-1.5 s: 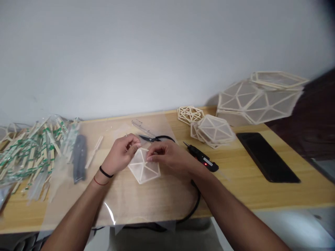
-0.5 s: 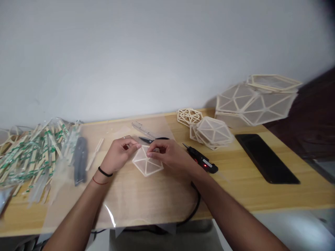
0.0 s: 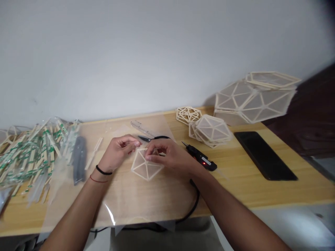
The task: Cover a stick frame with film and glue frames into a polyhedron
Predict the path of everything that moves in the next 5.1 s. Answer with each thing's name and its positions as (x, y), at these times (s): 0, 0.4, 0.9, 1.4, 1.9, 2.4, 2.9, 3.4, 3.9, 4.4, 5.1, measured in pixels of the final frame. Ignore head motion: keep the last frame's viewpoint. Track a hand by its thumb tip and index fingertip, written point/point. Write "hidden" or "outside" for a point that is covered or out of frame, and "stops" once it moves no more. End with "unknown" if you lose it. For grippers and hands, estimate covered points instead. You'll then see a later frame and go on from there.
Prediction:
left hand: (141, 142)/(139, 147) (143, 147)/(144, 148) (144, 149)/(146, 151) (142, 145)/(140, 149) (139, 142)/(138, 142) (138, 142)/(138, 142) (145, 147)/(145, 148) (142, 144)/(143, 145) (146, 145)/(144, 145) (148, 146)/(144, 145) (138, 136)/(145, 141)
right hand: (145, 157)/(147, 158) (145, 160)/(148, 160) (146, 162)/(150, 163) (144, 164)/(148, 165) (144, 163)/(146, 164) (145, 157)/(146, 158) (142, 158)/(142, 159) (146, 147)/(145, 151) (147, 146)/(145, 146) (145, 150)/(142, 150) (148, 142)/(147, 143)

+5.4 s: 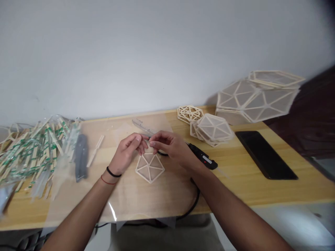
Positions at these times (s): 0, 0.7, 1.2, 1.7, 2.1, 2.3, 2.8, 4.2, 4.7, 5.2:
film-covered pentagon stick frame: (150, 167) (150, 167) (150, 167) (150, 167) (150, 167) (150, 167) (150, 167) (209, 125) (206, 128) (216, 123)
stack of small film-covered frames: (213, 130) (213, 130) (213, 130) (213, 130) (213, 130) (213, 130) (213, 130) (213, 130) (201, 132) (209, 129)
left hand: (142, 135)/(149, 140) (151, 146)/(153, 139) (152, 148)/(154, 142) (152, 150)/(153, 151) (152, 148)/(151, 152) (152, 147)/(150, 150) (140, 137)/(137, 141) (138, 141)/(139, 142) (140, 147)/(145, 147) (138, 146)/(144, 146)
right hand: (148, 143)/(150, 143) (149, 140)/(157, 145) (148, 141)/(154, 153) (145, 145)/(157, 156) (145, 146)/(155, 156) (145, 145)/(155, 156) (143, 163)/(144, 160) (196, 135)/(195, 110) (202, 144)/(200, 117) (208, 136)/(207, 110)

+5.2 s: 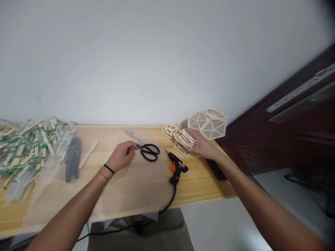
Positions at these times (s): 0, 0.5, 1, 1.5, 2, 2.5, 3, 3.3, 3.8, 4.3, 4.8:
right hand: (184, 147)/(183, 129) (186, 152)/(182, 134) (186, 153)/(184, 139) (182, 142)/(184, 138) (167, 135)/(169, 132) (179, 119)/(178, 120) (167, 132)/(168, 128) (164, 134)/(165, 130) (173, 122)/(174, 119) (172, 121)/(173, 120) (171, 124)/(172, 123)

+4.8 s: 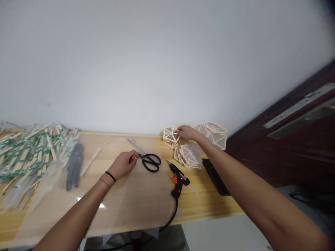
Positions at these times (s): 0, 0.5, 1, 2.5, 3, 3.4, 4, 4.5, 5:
bunch of bare stick frames: (172, 136) (167, 141) (170, 140) stops
thin translucent film scraps: hidden hidden hidden (118, 180) (126, 203) (123, 200) stops
left hand: (135, 159)/(138, 160) (134, 155)/(137, 155) (137, 151)/(136, 150) (114, 170)/(110, 175) (136, 192)/(132, 199) (120, 141)/(118, 143) (103, 133)/(100, 130) (97, 134)/(96, 132) (89, 131)/(87, 128)
right hand: (172, 135)/(173, 134) (163, 135)/(162, 137) (134, 157)/(134, 159) (165, 232)/(162, 230) (122, 215)/(124, 206) (132, 193)/(130, 203) stops

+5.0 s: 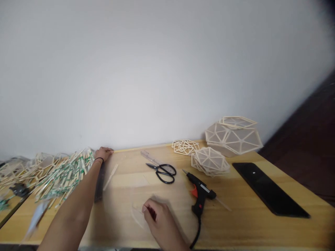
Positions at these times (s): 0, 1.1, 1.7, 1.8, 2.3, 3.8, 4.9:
large translucent film sheet: (140, 192) (140, 192) (140, 192) (140, 192) (140, 192) (142, 196) (150, 195)
thin translucent film scraps: (137, 215) (137, 214) (137, 216) (137, 216) (142, 209) (138, 216) (137, 219)
left hand: (112, 151)/(110, 148) (135, 162)/(134, 162) (134, 160)/(133, 160) (134, 163)/(131, 164) (151, 200)/(151, 201) (102, 192)/(103, 186) (105, 186)/(105, 177)
right hand: (146, 208)/(144, 217) (146, 210)/(143, 218) (146, 210)/(143, 218) (146, 210)/(143, 218) (145, 206)/(146, 210) (142, 217)/(145, 222) (142, 215)/(144, 221)

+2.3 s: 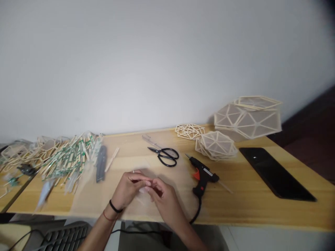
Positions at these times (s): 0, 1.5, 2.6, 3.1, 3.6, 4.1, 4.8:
large translucent film sheet: (138, 174) (141, 178) (147, 178) (134, 177) stops
black cutting pliers: (101, 164) (101, 164) (97, 168) (101, 160) (84, 161) (58, 163) (140, 167)
wooden stick: (113, 159) (113, 159) hidden (112, 154) (93, 153) (65, 152) (145, 166)
thin translucent film scraps: (143, 190) (139, 195) (138, 197) (138, 197) (138, 196) (138, 194) hidden
left hand: (152, 181)/(152, 182) (103, 174)/(104, 168) (105, 168)/(105, 160) (112, 158)/(113, 157) unknown
right hand: (146, 186)/(147, 190) (143, 195)/(145, 200) (143, 194)/(145, 199) (143, 194)/(145, 199) (144, 194)/(146, 198) (143, 194)/(145, 199) (151, 183)/(151, 185)

